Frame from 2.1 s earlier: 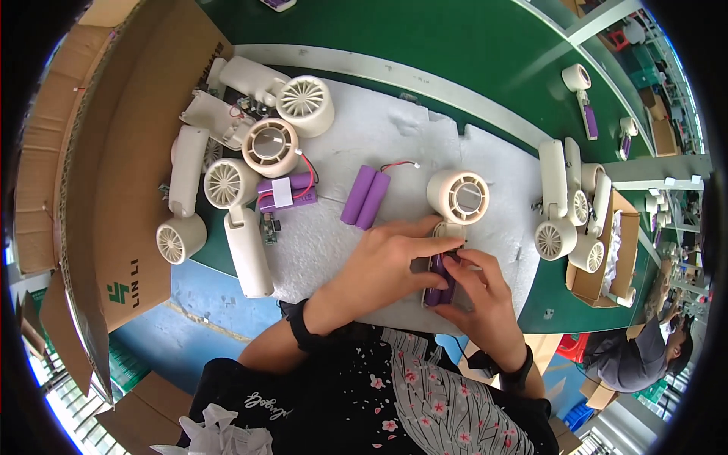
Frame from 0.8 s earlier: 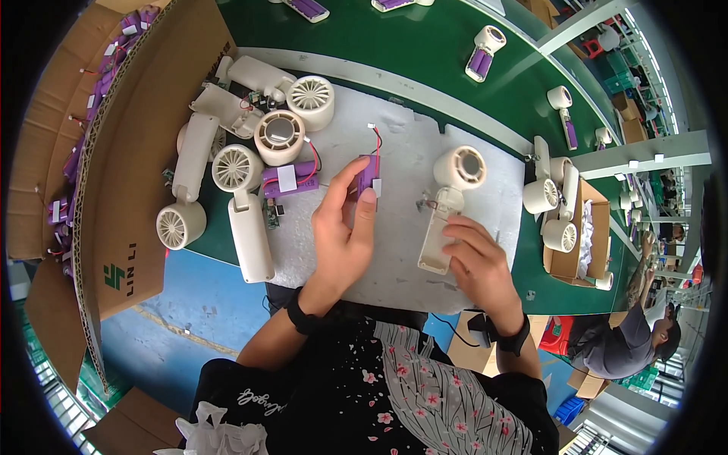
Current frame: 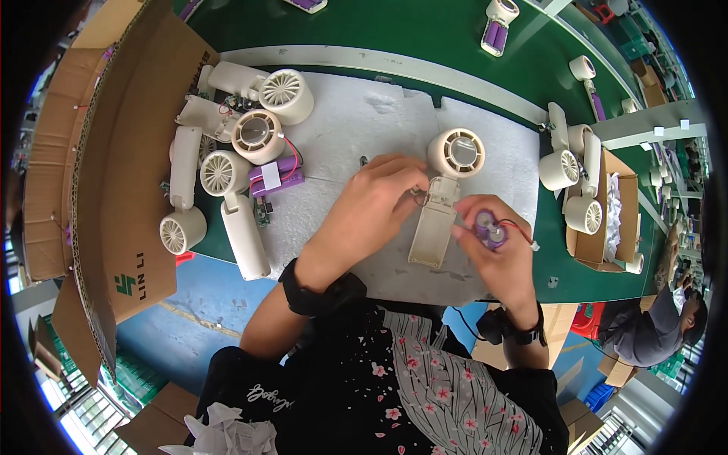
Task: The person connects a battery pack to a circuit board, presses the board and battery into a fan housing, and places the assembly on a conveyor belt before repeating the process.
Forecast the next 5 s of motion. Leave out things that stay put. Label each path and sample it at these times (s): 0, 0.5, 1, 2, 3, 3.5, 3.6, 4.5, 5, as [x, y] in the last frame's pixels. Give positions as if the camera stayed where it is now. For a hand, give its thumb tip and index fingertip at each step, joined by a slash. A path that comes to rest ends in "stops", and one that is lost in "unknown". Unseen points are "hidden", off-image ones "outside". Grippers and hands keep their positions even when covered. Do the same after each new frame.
purple battery pack: [490, 231] [460, 232] [451, 236] [454, 240] [477, 243] [479, 234] [479, 231] [479, 226] [478, 226]
small green circuit board: [417, 195] [415, 214] [419, 215] [426, 218] [423, 210] [423, 209] [423, 209] [422, 209] [431, 203]
left hand: [412, 198]/[424, 181] [422, 227]/[433, 210] [413, 223]/[432, 209] [426, 231]/[441, 216] [432, 223]/[435, 209] [434, 213]/[434, 208] [431, 213]/[434, 210] [426, 225]/[442, 196] [422, 223]/[434, 196]
right hand: [458, 228]/[470, 222] [441, 226]/[447, 216] [435, 230]/[442, 220] [439, 234]/[446, 220] [447, 231]/[451, 238] [448, 218]/[449, 208] [448, 217]/[449, 205] [442, 226]/[438, 217] [443, 226]/[439, 218]

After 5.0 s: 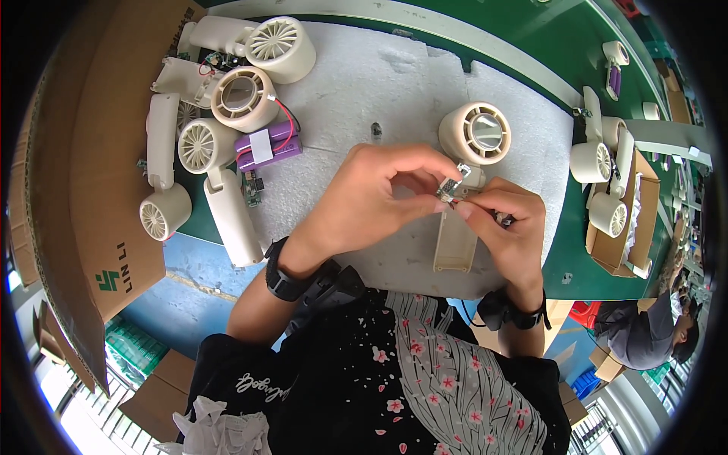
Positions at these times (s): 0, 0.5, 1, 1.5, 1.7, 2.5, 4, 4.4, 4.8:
purple battery pack: [504, 218] [507, 218] [492, 224] [492, 223] [491, 223] [491, 226] [502, 212] stops
small green circuit board: [452, 184] [460, 186] [465, 191] [465, 195] [465, 197] [468, 196] [463, 186] [464, 184] [459, 194]
left hand: [438, 207]/[455, 176] [440, 200]/[465, 178] [440, 200]/[461, 181] [439, 201]/[456, 190] [437, 202]/[453, 192] [436, 204]/[460, 189] [448, 212]/[467, 179] stops
right hand: [461, 211]/[457, 201] [467, 211]/[467, 194] [459, 210]/[471, 173] [456, 206]/[469, 178] [456, 209]/[469, 179] [458, 209]/[470, 178] [464, 197]/[470, 168] [475, 196]/[477, 177] [473, 205]/[472, 189]

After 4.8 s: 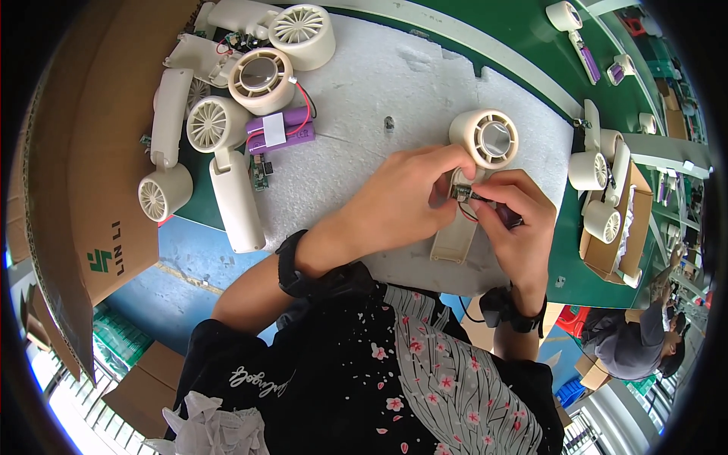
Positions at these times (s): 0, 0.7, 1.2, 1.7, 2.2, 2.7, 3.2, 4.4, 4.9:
purple battery pack: [508, 214] [502, 215] [504, 211] [497, 238] [503, 221] stops
left hand: [451, 205]/[468, 176] [449, 201]/[462, 178] [444, 198]/[479, 188] stops
right hand: [476, 203]/[477, 188] [476, 196]/[481, 182] [472, 200]/[484, 177] [487, 247]/[499, 213] [508, 229]/[512, 213] [502, 238]/[505, 226] [507, 236]/[510, 226] [505, 241]/[508, 233] [512, 238]/[515, 230]

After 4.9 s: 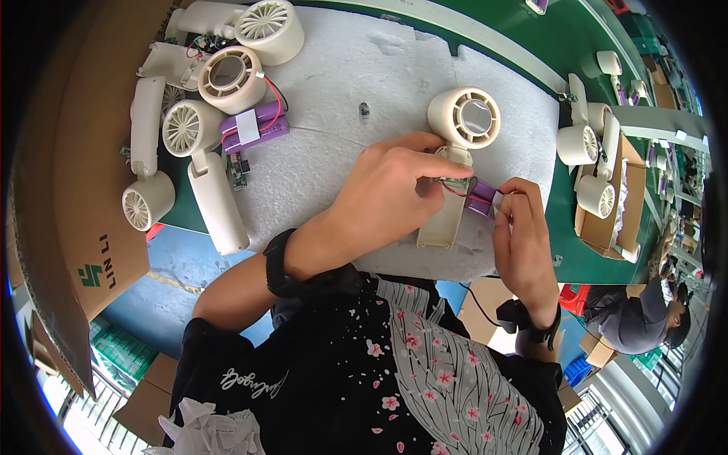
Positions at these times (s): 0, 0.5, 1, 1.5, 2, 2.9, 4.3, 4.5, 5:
purple battery pack: [488, 200] [490, 203] [482, 248] [481, 245] [454, 233] [443, 223] [445, 214] [441, 212] [439, 216]
left hand: [430, 183]/[466, 169] [430, 185]/[462, 169] [444, 190]/[465, 168] [444, 194]/[463, 172] [443, 193]/[466, 171] [437, 188]/[466, 169] [434, 223]/[466, 173] [436, 218]/[469, 173] [433, 217]/[463, 173]
right hand: [503, 218]/[505, 210] [568, 211]/[588, 186] [481, 261]/[473, 191] [474, 292]/[472, 192] [449, 278]/[462, 197] [445, 261]/[452, 214] [448, 253]/[464, 217] [440, 244]/[457, 192] [434, 253]/[443, 201]

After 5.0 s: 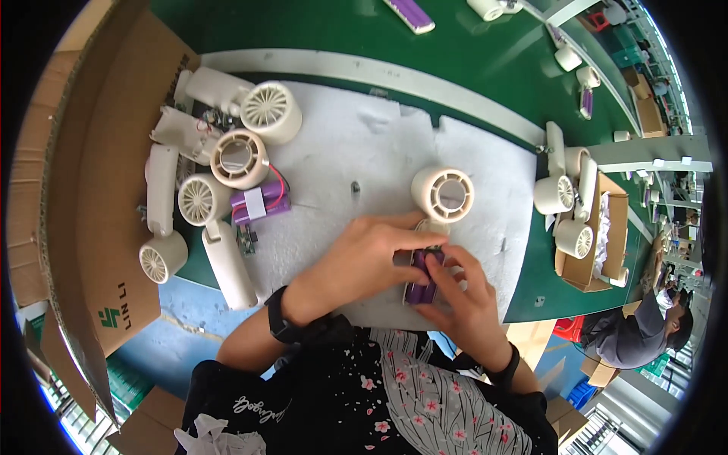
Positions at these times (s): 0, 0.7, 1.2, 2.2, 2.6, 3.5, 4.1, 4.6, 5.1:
cream fan housing: [433, 229] [563, 127] stops
purple battery pack: [423, 276] [557, 138] stops
cream fan housing: hidden [515, 1] [517, 21] [436, 216] [427, 243] [430, 237] [423, 239] stops
purple battery pack: [260, 201] [260, 201] [260, 201] [251, 205] [319, 231] [458, 265] [433, 281] [428, 281] [463, 289]
small green circuit board: hidden [533, 2] [510, 53] [446, 172] [408, 242] [398, 247] [407, 245] [408, 257] [392, 244]
left hand: [420, 275]/[445, 236] [418, 259]/[440, 220] [438, 256]/[448, 229] [338, 209]/[316, 166] [323, 228]/[336, 200] [397, 262]/[409, 248] [394, 265]/[410, 247] [384, 263]/[404, 257] [394, 265]/[400, 253]
right hand: [423, 304]/[428, 260] [517, 83]/[530, 51] [519, 31]/[514, 8] [460, 261]/[466, 209] [459, 221]/[423, 202] [431, 257]/[444, 254] [412, 265]/[420, 260] [412, 269]/[418, 260] [436, 293]/[447, 276]

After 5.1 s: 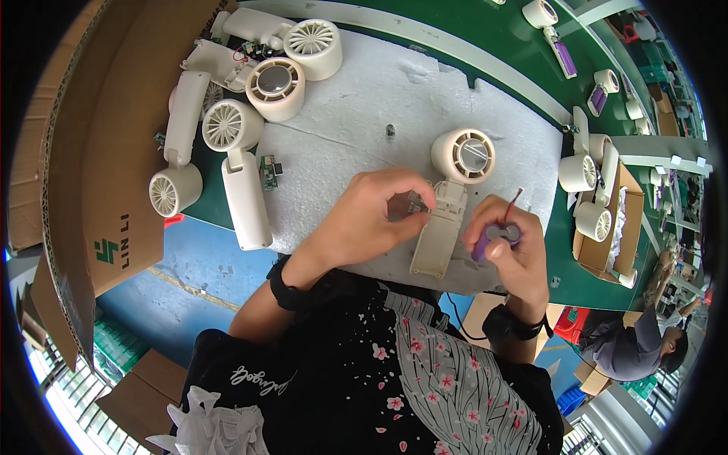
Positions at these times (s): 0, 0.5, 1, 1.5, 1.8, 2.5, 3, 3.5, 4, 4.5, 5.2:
purple battery pack: [495, 239] [469, 267] [492, 244] [491, 243] [493, 238] [490, 236] [492, 232] [487, 234] [478, 236] [481, 231] [478, 227]
small green circuit board: [415, 205] [425, 208] [422, 211] [424, 206] [425, 203] [427, 196] [429, 200] [432, 194] [442, 202] [449, 202] [449, 203]
left hand: [419, 221]/[427, 209] [428, 224]/[442, 208] [432, 226]/[436, 213] [432, 216]/[431, 207] [428, 221]/[436, 208] [427, 220]/[442, 186] [426, 222]/[437, 195] [424, 215]/[437, 185] [421, 216]/[444, 187] [424, 215]/[439, 195] [422, 213]/[440, 196]
right hand: [464, 248]/[473, 234] [436, 262]/[455, 276] [455, 236]/[452, 238] [455, 223]/[455, 210] [451, 224]/[449, 208] [454, 221]/[449, 205] [452, 221]/[450, 208] [448, 219]/[448, 194] [445, 219]/[449, 182] stops

